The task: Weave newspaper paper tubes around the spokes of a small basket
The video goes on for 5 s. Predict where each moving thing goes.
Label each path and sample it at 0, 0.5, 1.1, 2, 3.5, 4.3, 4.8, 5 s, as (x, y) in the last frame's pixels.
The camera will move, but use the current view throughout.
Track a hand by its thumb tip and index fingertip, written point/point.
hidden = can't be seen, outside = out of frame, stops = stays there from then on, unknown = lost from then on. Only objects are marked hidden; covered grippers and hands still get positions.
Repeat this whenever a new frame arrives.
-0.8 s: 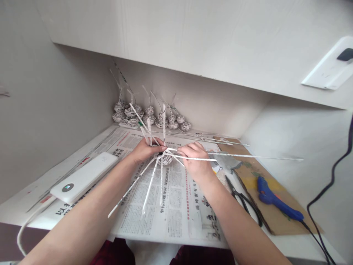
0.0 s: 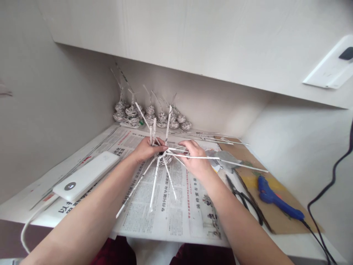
small woven newspaper basket with paper tube spokes: (167, 157) (166, 157) (166, 157) (166, 157) (168, 159) (167, 156) (167, 151) (169, 150)
left hand: (169, 149)/(166, 147) (171, 149)/(167, 147) (170, 149)/(166, 147) (171, 149)/(167, 148) (173, 152)/(172, 152) (172, 150)/(170, 150) (167, 139)/(164, 139) (171, 141)/(167, 142)
right hand: (179, 153)/(178, 146) (181, 152)/(179, 153) (184, 152)/(180, 153) (181, 152)/(178, 154) (175, 154)/(175, 155) (180, 152)/(179, 153) (178, 150)/(177, 155) (177, 147)/(176, 147)

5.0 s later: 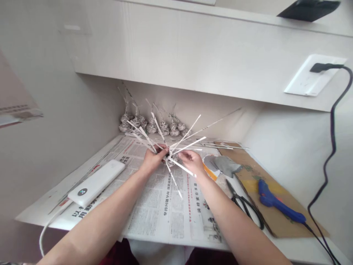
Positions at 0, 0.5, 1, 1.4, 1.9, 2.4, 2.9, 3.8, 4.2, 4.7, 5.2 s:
small woven newspaper basket with paper tube spokes: (169, 157) (176, 160) (179, 164) (179, 164) (176, 168) (175, 170) (174, 168) (172, 167) (173, 167) stops
left hand: (171, 149)/(168, 149) (178, 158)/(176, 156) (175, 166)/(179, 155) (175, 166)/(179, 155) (176, 160)/(173, 158) (176, 160)/(172, 157) (174, 158)/(171, 156) (174, 157)/(169, 156) (173, 158)/(171, 156) (173, 159)/(171, 159) (175, 158)/(174, 157)

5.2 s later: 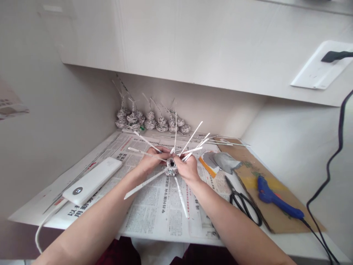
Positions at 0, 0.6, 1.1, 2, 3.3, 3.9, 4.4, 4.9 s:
left hand: (174, 155)/(172, 154) (176, 154)/(172, 152) (174, 157)/(176, 146) (176, 151)/(172, 150) (176, 158)/(171, 156) stops

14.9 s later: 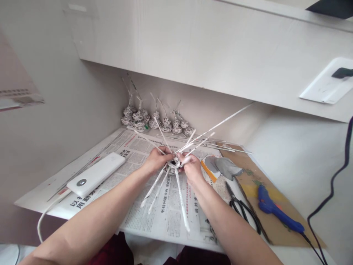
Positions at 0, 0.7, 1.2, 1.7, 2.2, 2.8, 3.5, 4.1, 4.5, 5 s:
left hand: (176, 155)/(172, 156) (176, 157)/(175, 156) (177, 157)/(176, 157) (176, 157)/(175, 157) (178, 155)/(177, 154) (177, 154)/(175, 155) (178, 153)/(175, 154) (177, 158)/(181, 156) (176, 156)/(177, 154) (174, 158)/(176, 157)
right hand: (177, 154)/(180, 157) (176, 155)/(178, 154) (177, 156)/(177, 157) (176, 156)/(177, 157) (178, 155)/(179, 162) (178, 155)/(181, 164) (177, 155)/(178, 161) stops

